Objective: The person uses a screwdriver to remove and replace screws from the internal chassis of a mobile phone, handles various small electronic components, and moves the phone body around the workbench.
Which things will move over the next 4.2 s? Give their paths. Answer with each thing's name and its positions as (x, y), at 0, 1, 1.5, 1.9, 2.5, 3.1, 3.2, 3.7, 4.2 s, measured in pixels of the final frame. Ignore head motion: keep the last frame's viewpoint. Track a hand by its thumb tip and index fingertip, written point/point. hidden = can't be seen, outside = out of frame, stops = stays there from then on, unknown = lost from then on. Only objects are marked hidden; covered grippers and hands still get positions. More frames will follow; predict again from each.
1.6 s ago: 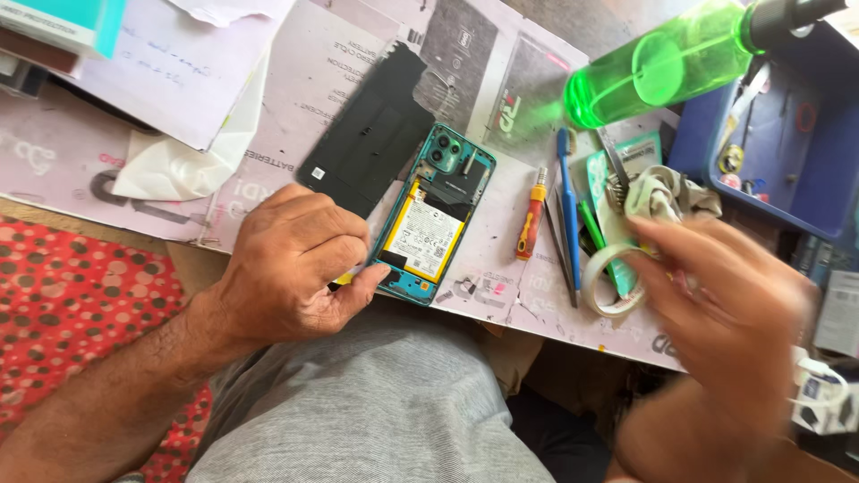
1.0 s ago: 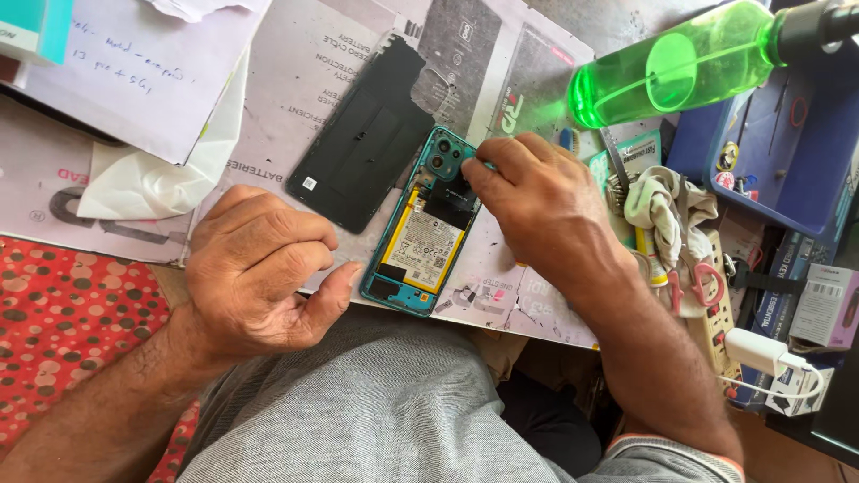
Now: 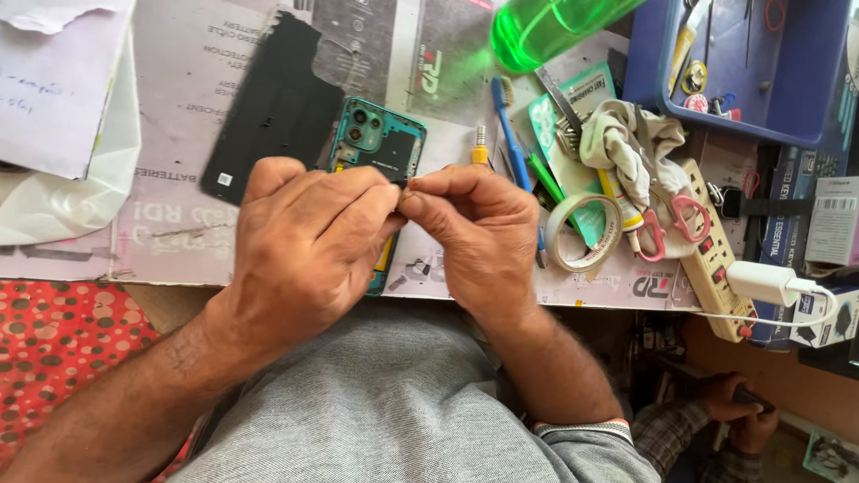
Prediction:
red and yellow screwdriver: (481, 153) (520, 205) (470, 201) (436, 212) (323, 122) (370, 116) (391, 117) (411, 131) (424, 156)
small metal screwdriver bit: (405, 189) (383, 241) (371, 236) (344, 254) (245, 150) (273, 168) (289, 172) (299, 181) (307, 196)
left hand: (399, 217)/(391, 187) (369, 247)/(371, 247) (354, 246)/(347, 236) (326, 269)/(313, 253) (225, 197)/(206, 185) (243, 203)/(218, 178) (266, 204)/(240, 188) (291, 199)/(275, 198) (311, 200)/(282, 204)
right hand: (414, 202)/(420, 188) (528, 213)/(572, 145) (473, 211)/(513, 158) (430, 222)/(467, 166) (306, 140)/(309, 88) (357, 124)/(386, 50) (377, 122)/(413, 52) (404, 135)/(444, 62) (407, 166)/(459, 109)

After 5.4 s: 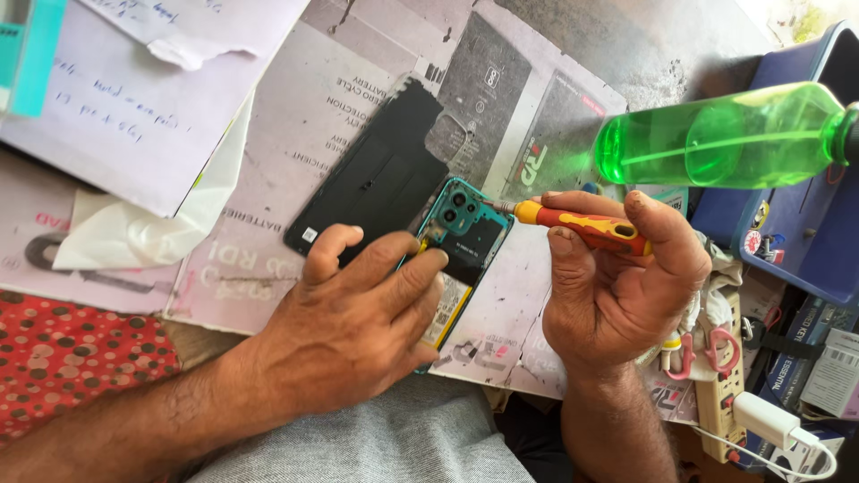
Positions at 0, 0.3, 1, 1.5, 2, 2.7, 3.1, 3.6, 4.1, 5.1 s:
red and yellow screwdriver: (580, 225) (577, 212) (556, 212) (552, 210) (550, 210) (528, 201) (516, 205) (508, 205) (515, 201) (518, 201)
small metal screwdriver bit: (491, 204) (489, 192) (476, 193) (472, 191) (469, 190) (465, 189) (457, 191) (456, 193) (460, 193) (465, 195)
left hand: (432, 354)/(431, 287) (432, 341)/(432, 289) (433, 336)/(434, 292) (432, 335)/(433, 292) (433, 331)/(434, 287) (430, 336)/(428, 291) (430, 357)/(430, 293) stops
right hand: (563, 232)/(636, 214) (562, 220)/(633, 199) (542, 224)/(605, 198) (538, 221)/(598, 195) (536, 222)/(595, 197) (525, 211)/(580, 169) (507, 227)/(558, 166) (506, 218)/(539, 170) (512, 202)/(549, 151) (505, 200)/(547, 149)

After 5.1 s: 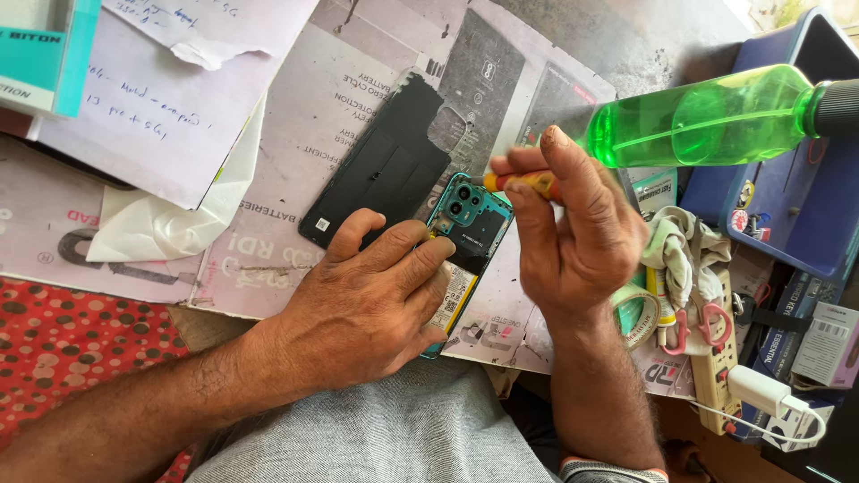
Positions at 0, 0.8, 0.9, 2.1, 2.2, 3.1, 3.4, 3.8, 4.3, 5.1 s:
red and yellow screwdriver: (523, 184) (529, 178) (524, 174) (531, 178) (532, 174) (524, 176) (521, 180) (519, 170) (604, 296) (637, 336)
opened teal phone: (458, 260) (466, 249) (464, 250) (466, 260) (466, 259) (461, 261) (465, 260) (463, 270) (478, 276) (504, 260)
small metal screwdriver bit: (474, 180) hidden hidden hidden hidden hidden hidden hidden (538, 287) (544, 315)
left hand: (441, 337)/(436, 277) (441, 330)/(438, 267) (444, 331)/(439, 267) (441, 334)/(441, 269) (445, 334)/(442, 269) (441, 329)/(439, 267) (436, 331)/(438, 270) (438, 334)/(439, 273) (440, 334)/(444, 277) (512, 333)/(500, 312)
right hand: (511, 184)/(550, 134) (516, 179)/(561, 132) (518, 174)/(559, 130) (509, 179)/(558, 122) (526, 175)/(562, 120) (516, 178)/(546, 132) (506, 181)/(542, 148) (496, 172)/(554, 133) (593, 293)/(649, 273) (635, 343)/(706, 320)

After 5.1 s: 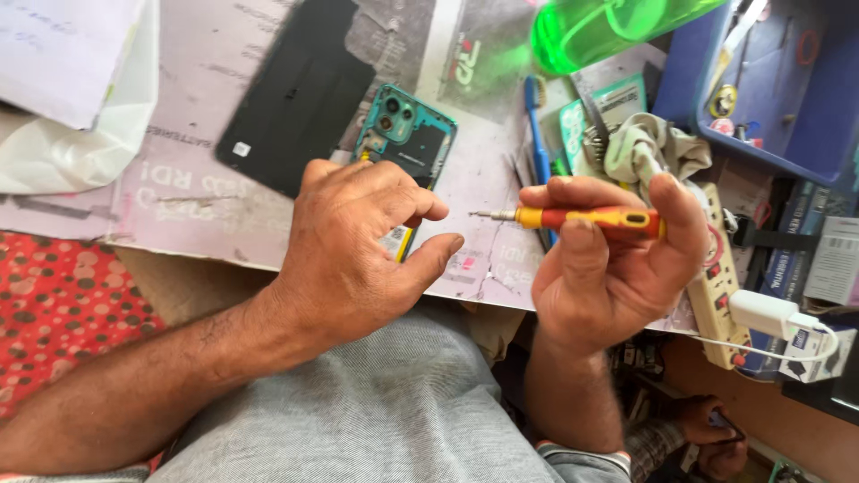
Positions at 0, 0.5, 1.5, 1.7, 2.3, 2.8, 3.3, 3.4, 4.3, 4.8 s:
red and yellow screwdriver: (585, 220) (574, 233) (562, 222) (565, 219) (530, 133) (512, 106) (509, 101) (509, 101) (458, 84) (464, 94)
opened teal phone: (401, 150) (401, 150) (401, 150) (401, 150) (378, 176) (368, 154) (368, 147) (367, 148) (362, 153) (362, 157)
small metal screwdriver bit: (481, 215) (467, 227) (458, 220) (461, 217) (449, 132) (438, 105) (434, 101) (434, 101) (405, 82) (411, 88)
left hand: (455, 244)/(438, 221) (453, 231)/(449, 229) (450, 216)/(441, 221) (449, 212)/(442, 218) (368, 253)/(355, 207) (363, 247)/(350, 205) (363, 247)/(352, 202) unknown
right hand: (583, 228)/(662, 187) (579, 246)/(661, 201) (558, 232)/(640, 187) (559, 226)/(644, 186) (513, 142)/(578, 97) (498, 114)/(555, 67) (496, 110)/(552, 63) (498, 110)/(553, 63) (475, 99)/(478, 43) (464, 110)/(489, 54)

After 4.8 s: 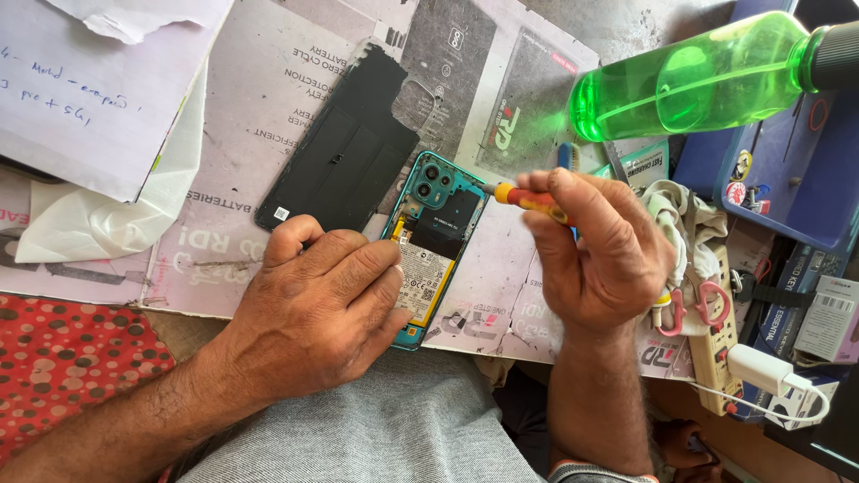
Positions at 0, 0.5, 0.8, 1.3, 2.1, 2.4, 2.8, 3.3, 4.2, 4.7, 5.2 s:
right hand: (528, 210)/(564, 172) (525, 210)/(572, 157) (542, 204)/(574, 153) (535, 202)/(574, 153) (532, 203)/(572, 155) (559, 202)/(581, 148) (538, 198)/(566, 161) (540, 200)/(564, 167) (532, 196)/(551, 165) (538, 191)/(559, 159) (536, 193)/(568, 163)

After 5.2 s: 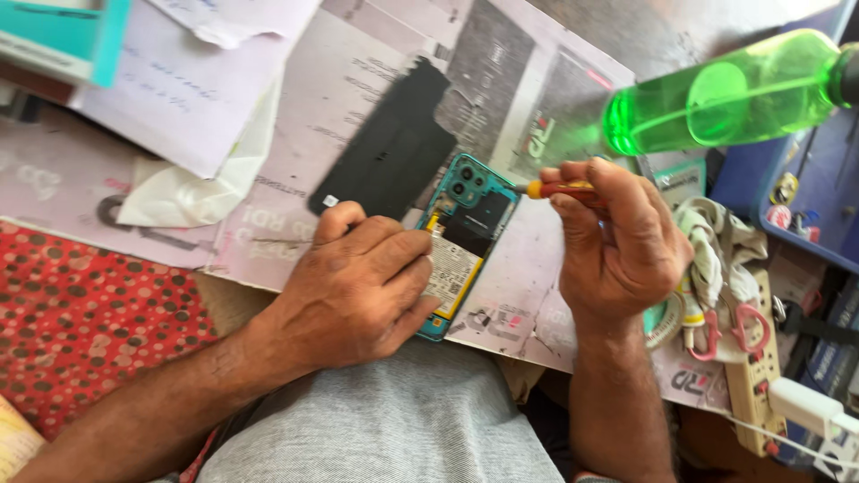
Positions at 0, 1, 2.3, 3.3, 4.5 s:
red and yellow screwdriver: (564, 190) (494, 151) (488, 187) (475, 171) (536, 163)
opened teal phone: (454, 246) (440, 259) (434, 274) stops
small metal screwdriver bit: (514, 188) (424, 163) (415, 200) (407, 181) (437, 207)
left hand: (433, 303)/(427, 268) (416, 292)/(375, 311) (416, 206)/(401, 210) (377, 189)/(374, 157) (415, 213)/(417, 209)
right hand: (563, 191)/(594, 163) (495, 160)/(543, 106) (480, 199)/(531, 150) (466, 180)/(510, 137) (547, 165)/(593, 101)

